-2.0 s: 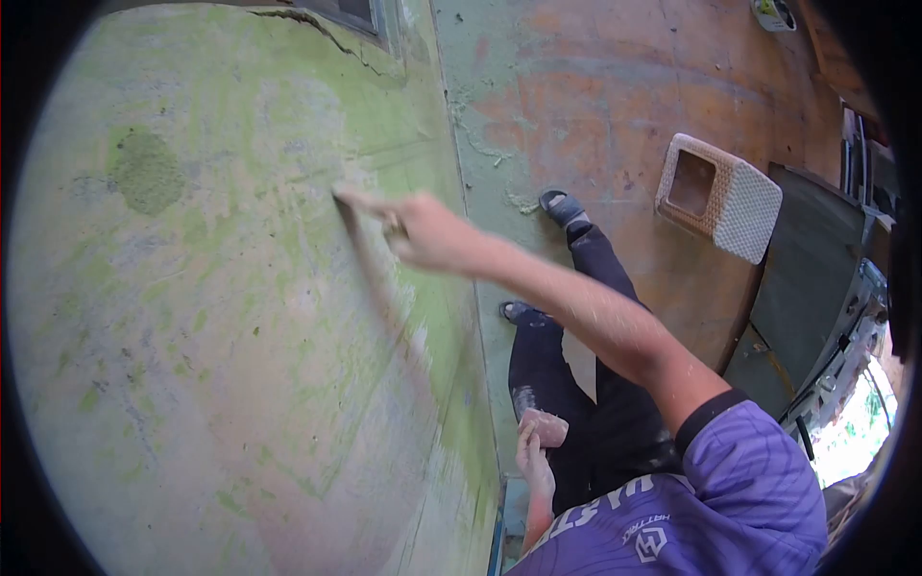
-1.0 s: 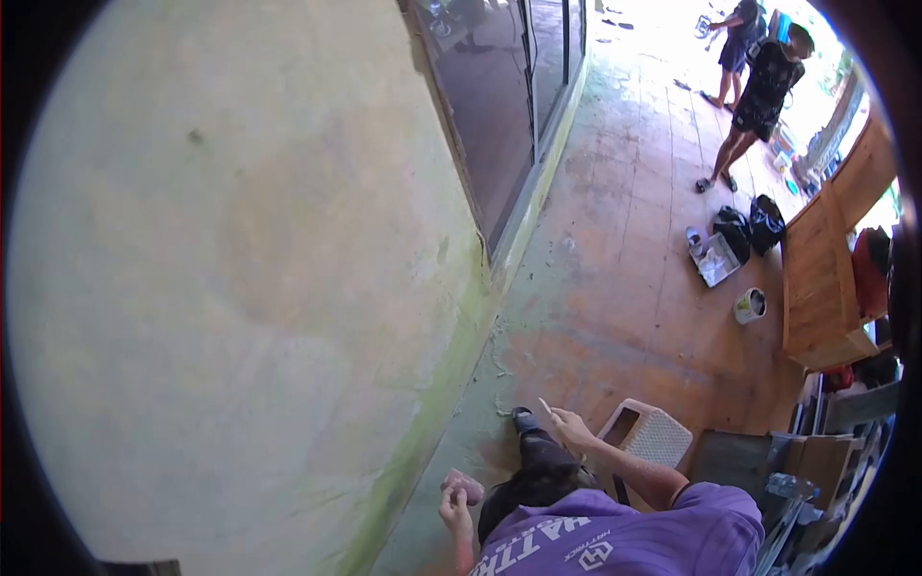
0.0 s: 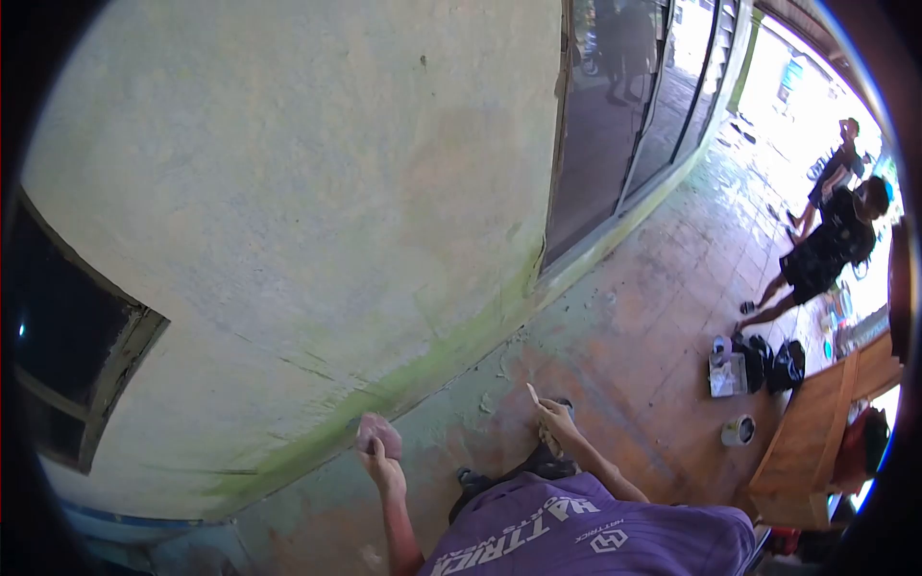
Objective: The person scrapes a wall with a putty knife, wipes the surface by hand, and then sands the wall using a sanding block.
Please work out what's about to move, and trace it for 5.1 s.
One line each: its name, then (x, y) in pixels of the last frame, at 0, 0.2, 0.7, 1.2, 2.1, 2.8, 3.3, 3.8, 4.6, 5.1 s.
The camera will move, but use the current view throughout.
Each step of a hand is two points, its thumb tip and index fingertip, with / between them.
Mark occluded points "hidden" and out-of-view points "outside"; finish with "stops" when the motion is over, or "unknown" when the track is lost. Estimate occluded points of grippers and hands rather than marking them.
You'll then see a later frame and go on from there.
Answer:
putty knife: (537, 403) (567, 365) (599, 324) (567, 317) (622, 261) (624, 252) (611, 255) (586, 271) (610, 278) (620, 263)
reddish sanding block: (379, 435) (377, 354) (402, 152) (389, 84) (503, 213) (489, 239) (424, 309) (431, 280) (460, 253) (490, 239)
left hand: (375, 438)/(367, 428) (382, 349)/(375, 332) (413, 167)/(407, 139) (407, 103)/(412, 73) (504, 222)/(510, 200) (486, 232)/(474, 242) (416, 306)/(412, 307) (425, 286)/(418, 295) (445, 255)/(441, 250) (470, 229)/(469, 222)
right hand: (538, 406)/(533, 405) (571, 372)/(565, 371) (596, 319)/(589, 320) (570, 314)/(564, 318) (616, 259)/(619, 264) (617, 247)/(621, 252) (602, 250)/(608, 255) (577, 267)/(582, 271) (601, 273)/(606, 280) (612, 257)/(617, 264)

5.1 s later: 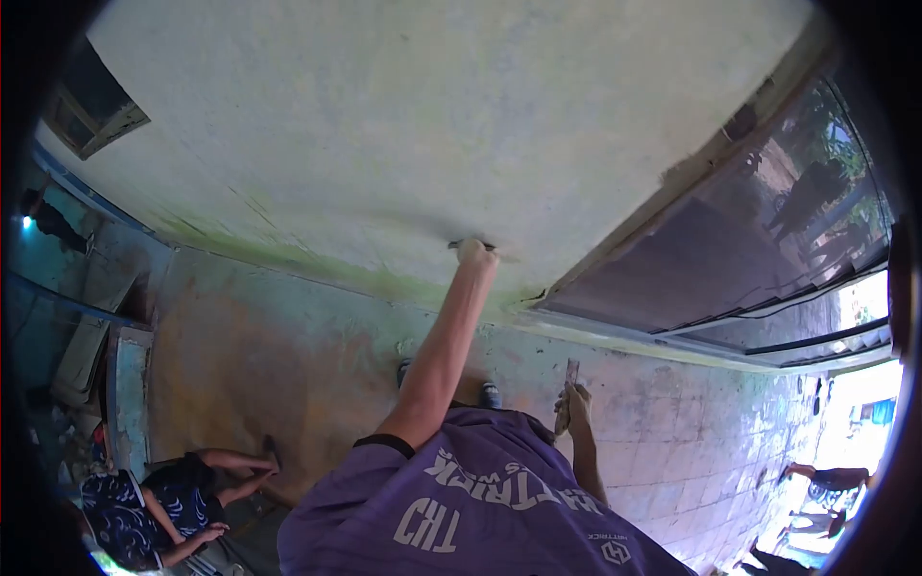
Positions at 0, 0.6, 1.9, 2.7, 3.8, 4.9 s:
putty knife: (568, 395) (598, 394) (571, 396) (491, 406) (513, 311) (517, 312)
reddish sanding block: (471, 246) (516, 264) (391, 444) (463, 422) (513, 336) (514, 339)
left hand: (459, 220)/(473, 211) (519, 244)/(529, 245) (379, 444)/(375, 433) (471, 424)/(471, 411) (511, 327)/(512, 324) (513, 328)/(513, 326)
right hand: (568, 383)/(565, 392) (600, 383)/(595, 391) (563, 382)/(565, 389) (499, 388)/(502, 392) (521, 295)/(521, 309) (524, 298)/(522, 307)

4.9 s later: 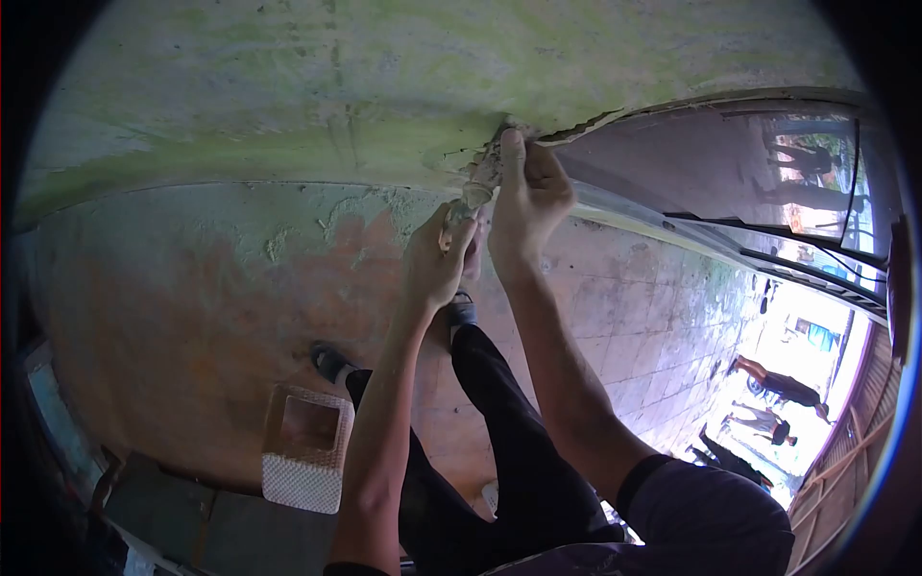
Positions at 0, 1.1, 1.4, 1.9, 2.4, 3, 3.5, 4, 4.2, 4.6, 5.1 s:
putty knife: (483, 176) (432, 172) (413, 169) (376, 185) (379, 184) (392, 184) (469, 184) (511, 175) (548, 172) (465, 181) (480, 166)
reddish sanding block: (474, 248) (437, 240) (422, 246) (396, 250) (398, 241) (403, 251) (467, 259) (494, 264) (513, 277) (471, 260) (472, 257)
left hand: (473, 220)/(467, 210) (439, 203)/(434, 202) (414, 207)/(415, 210) (381, 220)/(385, 221) (388, 212)/(392, 215) (396, 222)/(400, 226) (465, 223)/(459, 224) (506, 220)/(487, 223) (532, 225)/(509, 227) (467, 218)/(463, 216) (474, 215)/(459, 215)
right hand: (511, 138)/(502, 163) (451, 112)/(447, 143) (426, 121)/(427, 160) (380, 136)/(389, 164) (379, 140)/(389, 157) (405, 138)/(412, 166) (511, 131)/(501, 146) (560, 115)/(541, 137) (589, 114)/(567, 135) (492, 125)/(485, 149) (521, 99)/(506, 123)

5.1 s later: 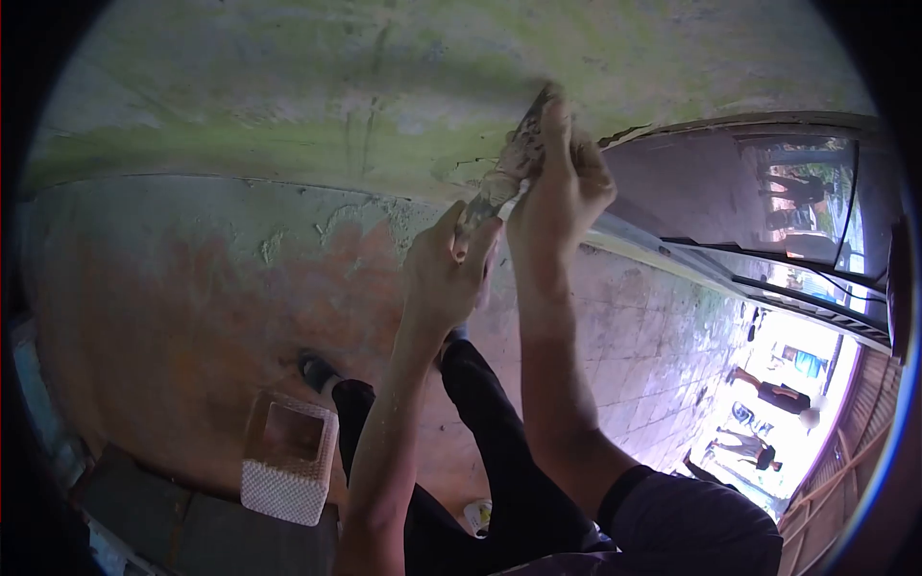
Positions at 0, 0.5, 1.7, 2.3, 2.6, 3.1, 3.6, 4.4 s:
putty knife: (507, 170) (526, 168) hidden hidden hidden (743, 467) (579, 459) (451, 199)
reddish sanding block: (488, 264) hidden (861, 415) hidden hidden outside outside (439, 248)
left hand: (496, 220)/(476, 221) (514, 225)/(492, 222) unknown
right hand: (556, 106)/(540, 128) (579, 89)/(554, 115) unknown

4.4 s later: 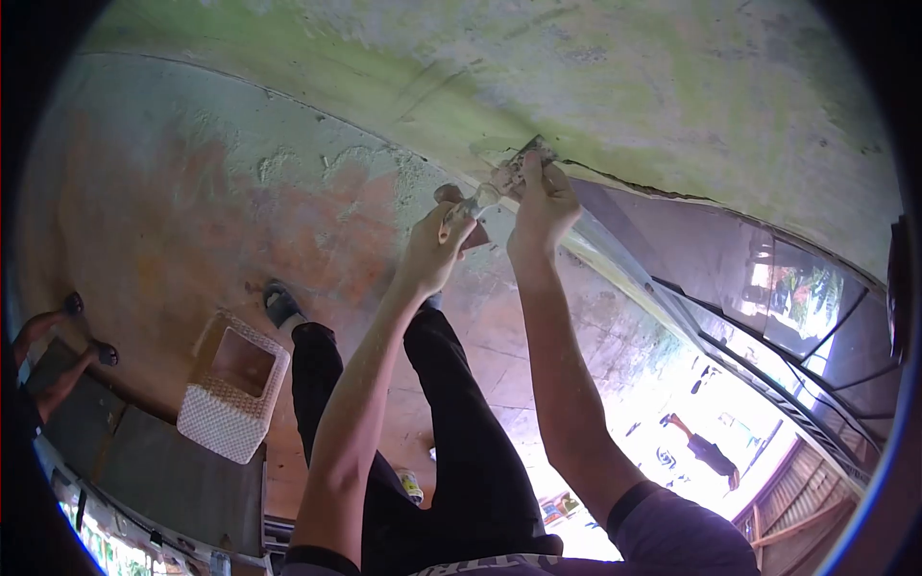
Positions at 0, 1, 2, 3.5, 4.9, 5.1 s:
putty knife: (498, 183) (534, 198) (555, 210) (540, 201) (556, 213) (540, 218)
reddish sanding block: (468, 226) hidden hidden (487, 273) hidden hidden
left hand: (472, 215)/(465, 221) (502, 241)/(478, 248) (531, 284)/(515, 265) (510, 240)/(485, 239) (527, 247)/(505, 237) (517, 257)/(494, 259)
right hand: (532, 152)/(524, 168) (570, 159)/(561, 164) (591, 168)/(584, 170) (584, 168)/(576, 201) (601, 192)/(579, 227) (576, 190)/(564, 227)

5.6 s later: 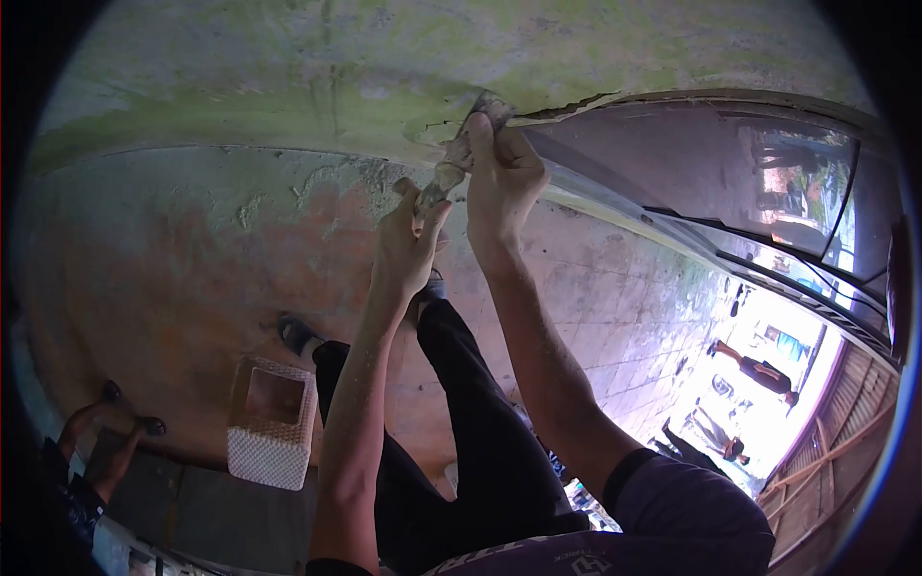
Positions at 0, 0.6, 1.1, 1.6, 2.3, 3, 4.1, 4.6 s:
putty knife: (457, 158) (502, 150) (449, 163) (448, 206) (389, 166) (343, 169) (301, 144) (300, 131)
reddish sanding block: hidden hidden (435, 239) (417, 282) (347, 406) (347, 351) (321, 195) (327, 197)
left hand: (448, 199)/(435, 210) (485, 196)/(464, 186) (453, 199)/(435, 202) (425, 246)/(413, 253) (359, 401)/(352, 403) (356, 356)/(354, 345) (311, 171)/(322, 162) (307, 160)/(314, 151)
right hand: (483, 119)/(492, 167) (544, 101)/(527, 130) (470, 120)/(470, 156) (474, 165)/(479, 201) (335, 96)/(359, 102) (322, 99)/(344, 121) (302, 98)/(318, 133) (291, 82)/(314, 119)

